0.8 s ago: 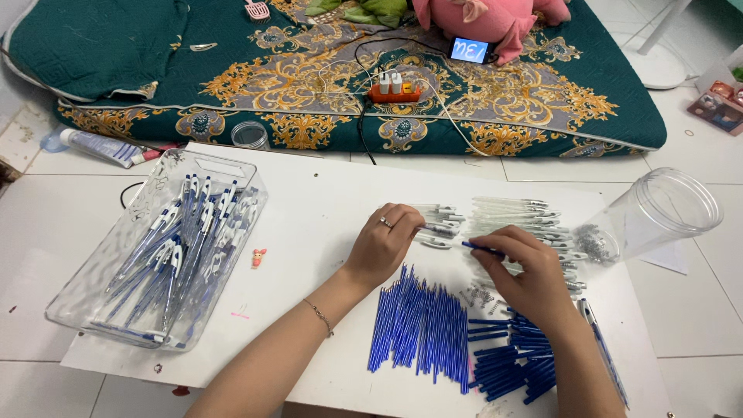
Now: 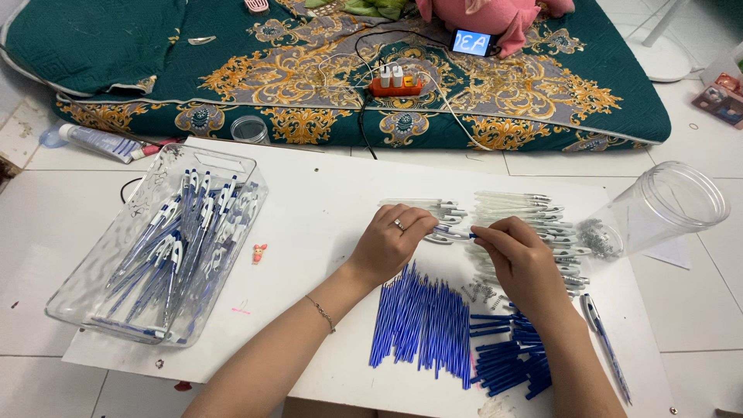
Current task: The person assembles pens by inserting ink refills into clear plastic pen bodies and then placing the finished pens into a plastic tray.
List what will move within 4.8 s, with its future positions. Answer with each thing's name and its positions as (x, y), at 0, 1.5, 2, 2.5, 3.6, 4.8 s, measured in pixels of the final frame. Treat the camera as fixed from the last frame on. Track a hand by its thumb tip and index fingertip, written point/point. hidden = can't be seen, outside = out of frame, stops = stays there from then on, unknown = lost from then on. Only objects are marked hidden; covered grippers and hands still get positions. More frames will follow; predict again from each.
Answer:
left hand: (432, 223)/(433, 227) (422, 215)/(427, 222) (433, 222)/(434, 225) (436, 226)/(437, 227) (315, 184)/(328, 173) (403, 273)/(411, 274)
right hand: (482, 234)/(475, 231) (490, 228)/(486, 231) (473, 236)/(470, 237) (474, 241)/(472, 240) (489, 291)/(474, 281) (473, 282)/(466, 276)

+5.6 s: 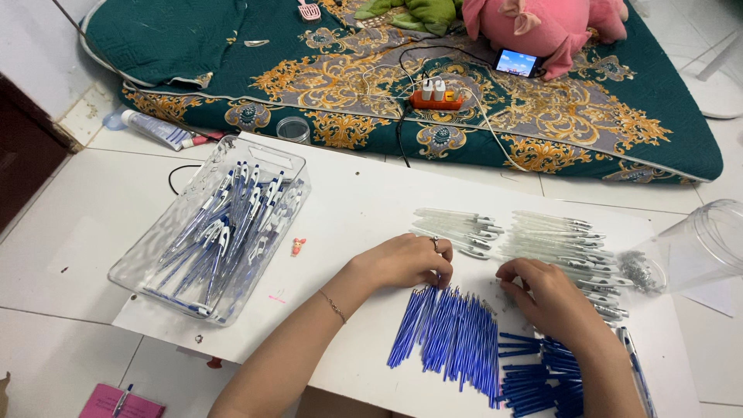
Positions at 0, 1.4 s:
blue ink refill: (432, 307) (455, 254)
left hand: (434, 282)/(440, 287) (491, 269)/(491, 273)
right hand: (510, 286)/(502, 280) (502, 267)/(496, 250)

